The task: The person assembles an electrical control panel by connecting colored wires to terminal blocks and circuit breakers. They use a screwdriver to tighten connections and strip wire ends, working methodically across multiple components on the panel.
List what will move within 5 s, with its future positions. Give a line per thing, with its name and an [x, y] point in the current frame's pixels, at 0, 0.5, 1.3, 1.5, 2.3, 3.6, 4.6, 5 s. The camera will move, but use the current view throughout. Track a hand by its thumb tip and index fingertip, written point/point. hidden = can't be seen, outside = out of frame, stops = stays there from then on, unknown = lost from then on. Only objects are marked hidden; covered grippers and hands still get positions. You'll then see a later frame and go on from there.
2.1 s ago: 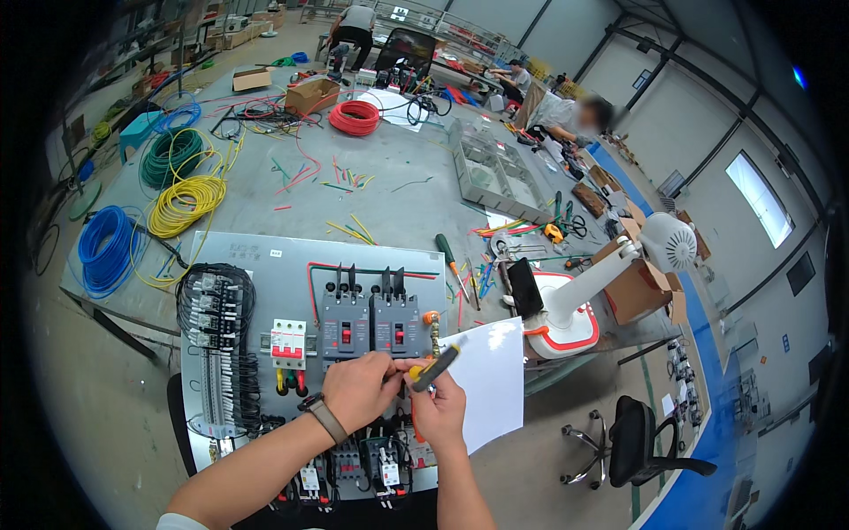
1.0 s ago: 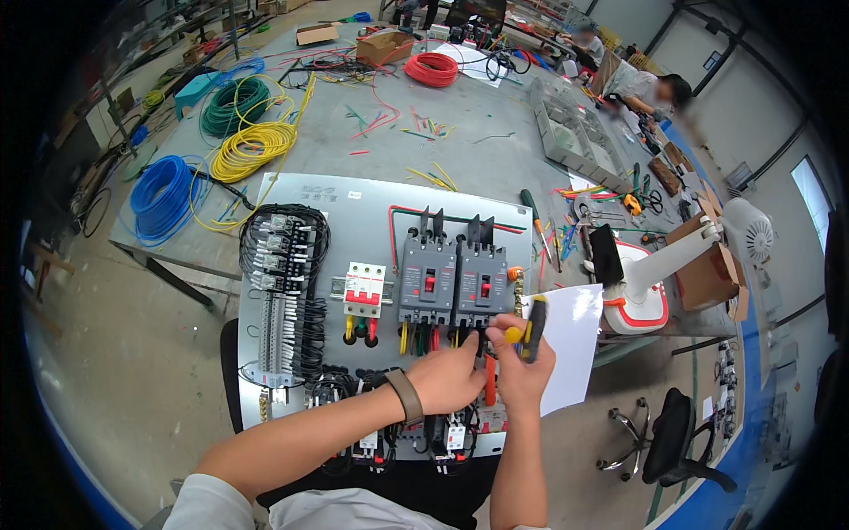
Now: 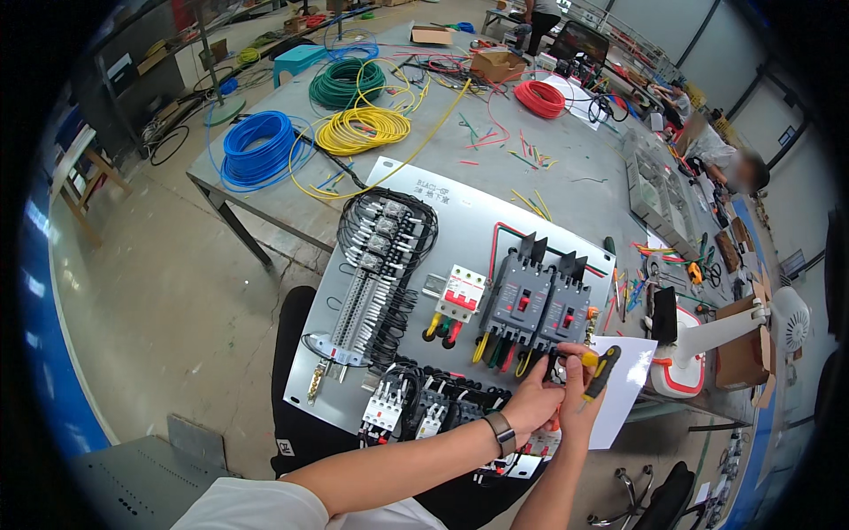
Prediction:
yellow and black T-handle wrench: [589, 360] [592, 370] [623, 439] [619, 441] [618, 440] [622, 434] [634, 390] [620, 383]
red wire with looped end: [523, 237] [523, 237] [523, 237] [523, 237] [525, 236] [558, 316] [585, 446] [562, 444]
left hand: [568, 389]/[551, 357] [562, 394]/[545, 360] [526, 445]/[538, 414] [515, 384]/[519, 376] [487, 254]/[469, 241] [573, 413]/[582, 400] outside/[502, 518] [482, 524]/[492, 484]
right hand: [573, 356]/[566, 351] [576, 368]/[564, 361] [592, 426]/[588, 419] [590, 430]/[587, 420] [591, 432]/[592, 420] [599, 425]/[596, 414] [605, 419]/[625, 390] [598, 416]/[591, 401]

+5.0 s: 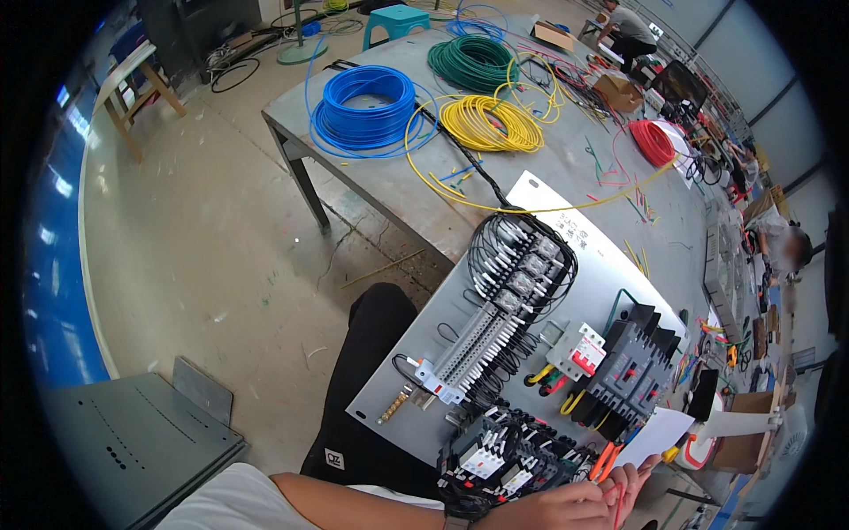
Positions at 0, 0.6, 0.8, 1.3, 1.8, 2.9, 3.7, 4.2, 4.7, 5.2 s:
yellow and black T-handle wrench: [669, 456] [662, 462] [667, 459] [666, 438] [658, 445] [649, 456] [637, 467] [627, 471] [620, 473] [675, 474]
red wire with looped end: [620, 503] [609, 480] [610, 482] [602, 486] [597, 479] [614, 480] [604, 491] [604, 494] [609, 494] outside
left hand: outside outside/[621, 522] outside/[617, 519] outside/[596, 504] outside/[568, 504] [545, 525]/[542, 505] outside/[565, 528] outside/[568, 522] outside/[580, 516] [568, 500]/[554, 497]
right hand: [642, 479]/[641, 466] [614, 481]/[602, 467] [615, 479]/[610, 466] [615, 473]/[605, 471] [598, 475]/[592, 473] [607, 473]/[595, 476] [594, 488]/[580, 487] [580, 492]/[574, 484] [586, 494]/[575, 479] [641, 487]/[632, 472]

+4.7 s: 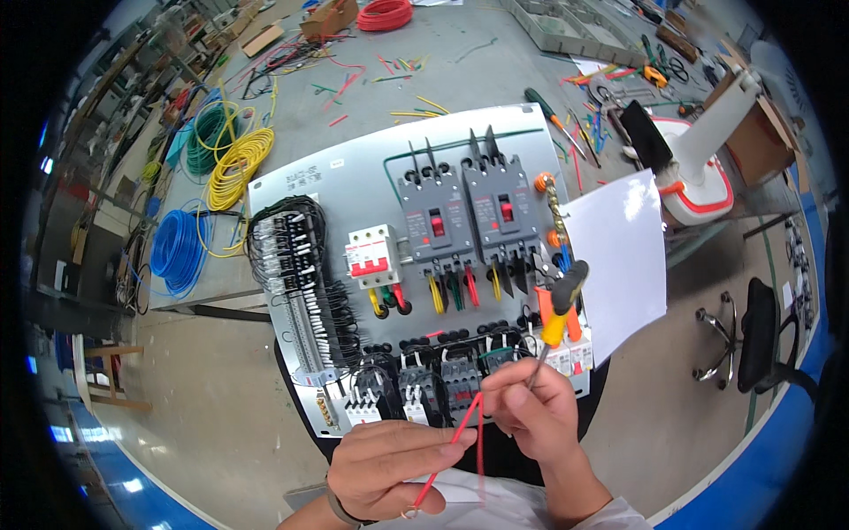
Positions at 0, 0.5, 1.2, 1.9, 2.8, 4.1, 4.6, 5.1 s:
yellow and black T-handle wrench: [553, 331] [627, 282] [584, 261] [443, 277] [487, 158] [460, 319] [447, 322] [447, 322]
red wire with looped end: [479, 396] [331, 491] [359, 485] [329, 480] [299, 468] [340, 420] [377, 437] [403, 435]
small silver terminal bolt: hidden hidden [415, 402] hidden [427, 214] stops
left hand: [448, 507]/[456, 442] [359, 438]/[369, 434] [408, 419]/[412, 407] [372, 417]/[373, 389] [313, 407]/[332, 402] [349, 409]/[365, 400] [393, 417]/[405, 384] [397, 394]/[431, 379]
right hand: [510, 391]/[486, 380] [587, 336]/[554, 325] [563, 302]/[522, 299] [426, 353]/[443, 345] [509, 192]/[507, 189] [469, 373]/[472, 342] [439, 422]/[442, 416] [503, 470]/[491, 409]

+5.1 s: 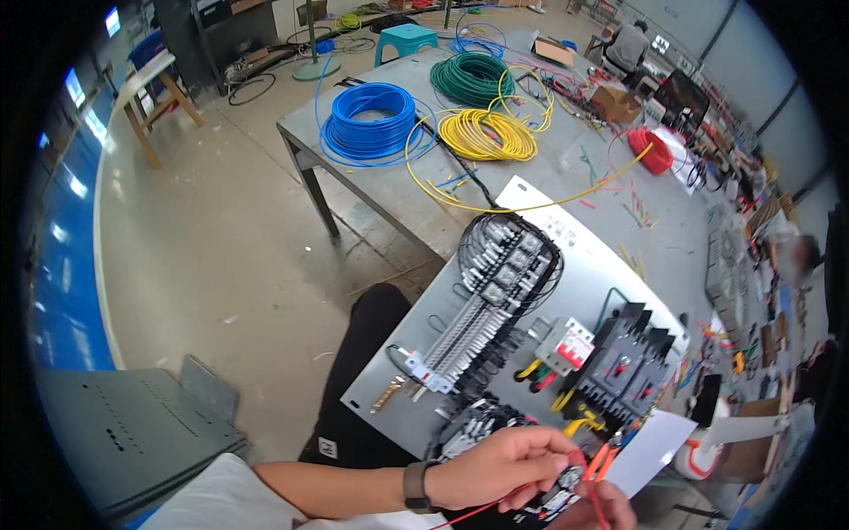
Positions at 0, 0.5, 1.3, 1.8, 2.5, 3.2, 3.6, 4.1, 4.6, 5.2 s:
red wire with looped end: [527, 486] [561, 460] [570, 496] [553, 505] [552, 515] [606, 406] [589, 406] [570, 384] [548, 363] [527, 346]
green wire with looped end: [625, 298] [625, 298] [625, 298] [625, 298] [625, 298] [625, 298] [625, 298] [625, 298] [625, 298] [611, 279]
left hand: [564, 461]/[578, 461] [553, 450]/[561, 463] [548, 481]/[546, 484] [545, 500]/[541, 496] [548, 506]/[537, 504] [563, 505]/[577, 476] [555, 485]/[563, 464] [546, 476]/[551, 460] [500, 430]/[514, 424] [490, 413]/[497, 395]
right hand: outside/[620, 498] outside/[579, 511] [612, 497]/[569, 509] [556, 482]/[526, 501] [554, 496]/[537, 492] [585, 487]/[583, 468] [551, 482]/[564, 452] [602, 459]/[609, 440] [640, 338]/[642, 334] [617, 297]/[619, 299]

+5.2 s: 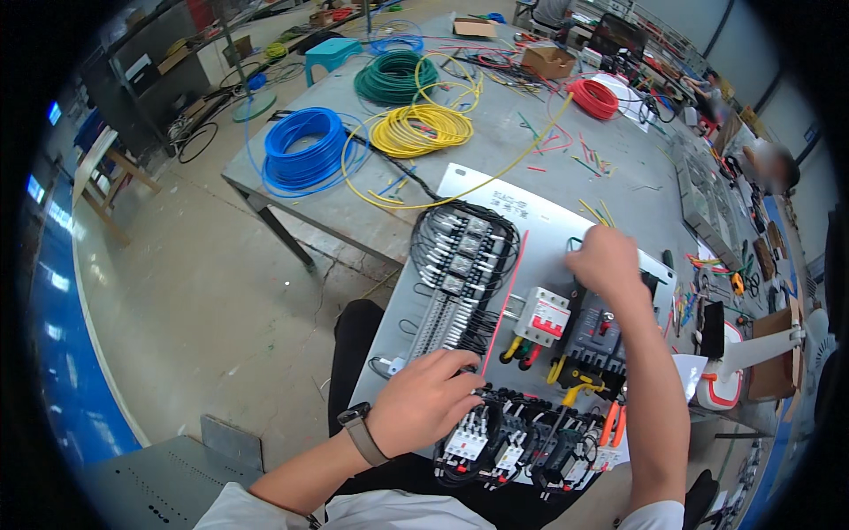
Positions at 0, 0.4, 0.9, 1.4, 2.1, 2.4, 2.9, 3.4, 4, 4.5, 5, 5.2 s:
green wire with looped end: [574, 241] [567, 246] [575, 246] [595, 204] [565, 426] [566, 427] [583, 436] [597, 467] [588, 483] [582, 492] [571, 491] [618, 499]
left hand: [476, 404]/[479, 386] [491, 414]/[494, 400] [482, 441]/[487, 430] [490, 444]/[496, 430] [562, 434]/[573, 423] [562, 435]/[567, 433] [579, 442]/[587, 436] [588, 473]/[589, 466] [582, 484]/[582, 474] [575, 487]/[579, 478] [563, 510]/[575, 489] outside
right hand: [584, 258]/[588, 260] [572, 254]/[576, 248] [586, 244]/[585, 240] [617, 215]/[604, 201] [571, 450]/[589, 441] [619, 474]/[607, 469] [601, 509]/[608, 477] [657, 491]/[627, 483] [642, 473]/[601, 493] [612, 477]/[578, 482] [586, 524]/[576, 515] outside

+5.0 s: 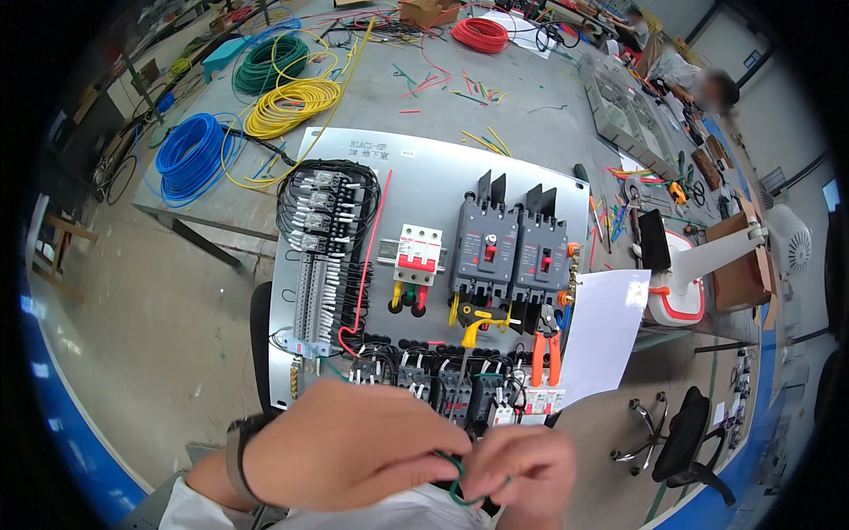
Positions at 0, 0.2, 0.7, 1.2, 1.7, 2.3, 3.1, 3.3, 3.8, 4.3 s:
green wire with looped end: [447, 457] [510, 469] [591, 407] [583, 395] [555, 368] [537, 337] [540, 324] [538, 325] [532, 327] [530, 330]
small silver terminal bolt: [491, 238] [491, 238] [491, 238] [491, 238] [491, 238] [491, 238] [545, 312] [543, 313] [539, 316] [534, 313]
left hand: [449, 480]/[458, 452] outside [572, 500]/[581, 476] [561, 461]/[569, 442] [553, 412]/[549, 398] [543, 346]/[538, 351] [544, 334]/[535, 349] [539, 338]/[532, 346] [535, 341]/[523, 351] [530, 344]/[526, 344]
right hand: [493, 496]/[477, 484] outside [608, 475]/[608, 462] [597, 449]/[593, 439] [565, 386]/[566, 371] [514, 258]/[519, 245] [557, 319]/[559, 307] [550, 318]/[551, 308] [544, 315]/[538, 307] [539, 317]/[535, 304]

